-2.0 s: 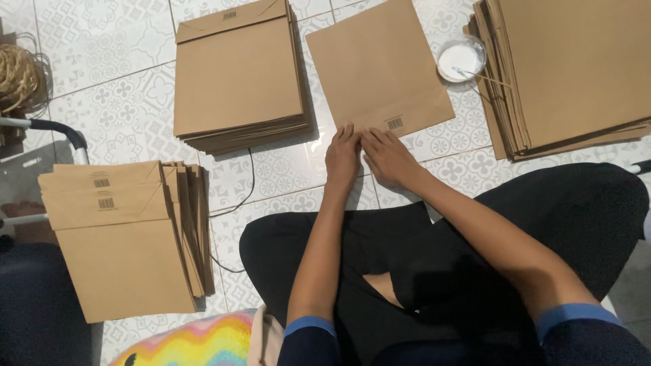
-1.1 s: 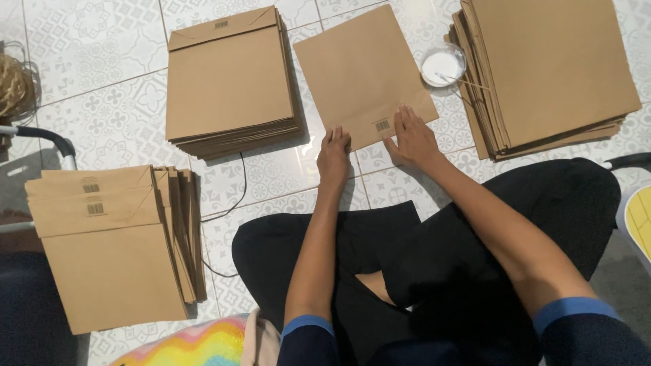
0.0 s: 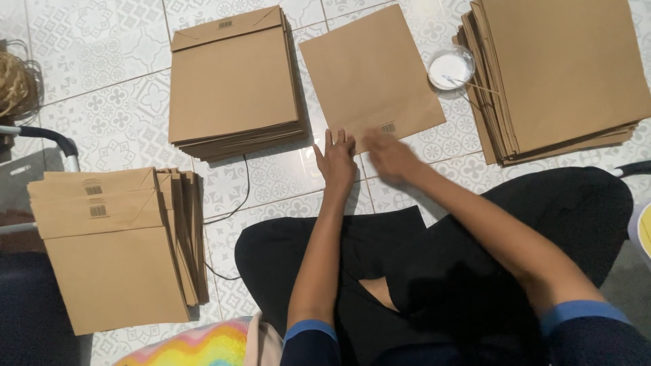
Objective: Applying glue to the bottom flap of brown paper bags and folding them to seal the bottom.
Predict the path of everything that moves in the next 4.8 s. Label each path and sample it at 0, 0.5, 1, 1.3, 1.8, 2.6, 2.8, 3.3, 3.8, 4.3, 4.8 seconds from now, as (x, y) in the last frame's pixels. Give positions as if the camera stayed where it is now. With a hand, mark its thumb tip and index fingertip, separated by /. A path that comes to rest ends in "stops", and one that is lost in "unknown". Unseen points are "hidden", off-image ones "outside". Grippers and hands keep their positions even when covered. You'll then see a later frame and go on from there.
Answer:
brown paper bag: (372, 79) (371, 77) (359, 86) (361, 86) (362, 85) (360, 85) (357, 84) (357, 87) (359, 102) (376, 121) (456, 161)
left hand: (353, 150)/(354, 137) (350, 150)/(351, 133) (382, 150)/(377, 134) (390, 150)/(376, 132) (385, 148)/(380, 133) (388, 154)/(377, 132) (392, 159)/(377, 134) (395, 165)/(375, 135) (347, 161)/(325, 145) (353, 183)/(334, 176) (377, 215)/(369, 204)
right hand: (370, 156)/(366, 140) (416, 132)/(401, 115) (393, 145)/(384, 132) (402, 137)/(399, 122) (427, 159)/(411, 143) (414, 156)/(416, 146) (396, 145)/(389, 131) (412, 156)/(419, 147) (407, 154)/(430, 124) (419, 146)/(432, 125) (473, 182)/(503, 156)

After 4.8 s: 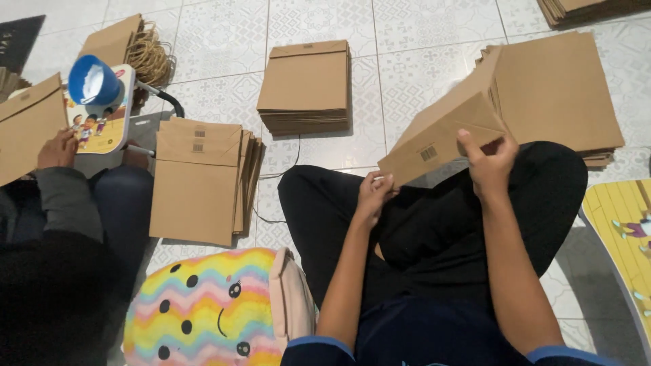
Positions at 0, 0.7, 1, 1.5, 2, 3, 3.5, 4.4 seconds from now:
brown paper bag: (451, 122) (423, 143) (405, 157) (365, 102) (293, 34) (297, 73) (306, 77) (306, 77)
brown paper bag: (554, 94) (554, 94) (554, 94) (554, 94) (554, 94) (554, 94) (554, 94) (532, 114)
left hand: (392, 178)/(388, 173) (283, 168)/(330, 146) (323, 161)/(323, 151) (308, 121)/(301, 122) (246, 70)/(241, 74) (270, 103)/(265, 98) (289, 103)/(285, 102) (502, 161)/(497, 160)
right hand: (460, 136)/(482, 119) (513, 119)/(508, 102) (498, 116)/(471, 107) (369, 125)/(373, 121) (313, 49)/(322, 33) (321, 99)/(333, 88) (347, 123)/(346, 116) (552, 147)/(570, 165)

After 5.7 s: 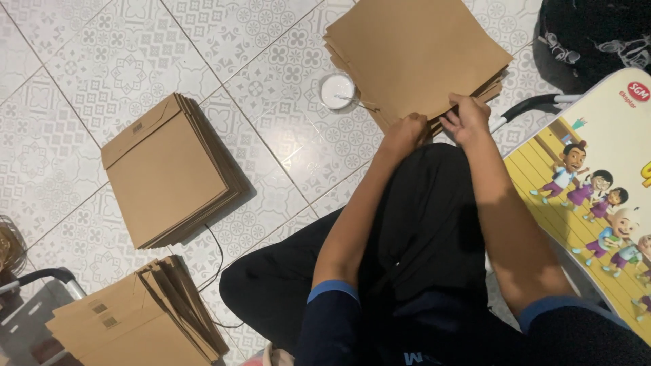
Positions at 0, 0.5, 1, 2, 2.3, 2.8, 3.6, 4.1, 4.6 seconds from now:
brown paper bag: (419, 53) (419, 20) (231, 105) (258, 141) (266, 139) (270, 134) (271, 131) (278, 136) (283, 138)
left hand: (424, 129)/(421, 126) (383, 144)/(378, 143) (207, 200)/(224, 193) (293, 185)/(294, 199) (306, 190)/(298, 192) (309, 193)/(281, 165) (307, 190)/(287, 168) (311, 186)/(290, 162) (312, 184)/(289, 161)
right hand: (449, 90)/(467, 95) (457, 63)/(484, 26) (319, 134)/(284, 131) (332, 164)/(327, 164) (317, 199)/(316, 171) (308, 154)/(304, 136) (307, 171)/(300, 158) (300, 183)/(294, 165) (320, 159)/(318, 147)

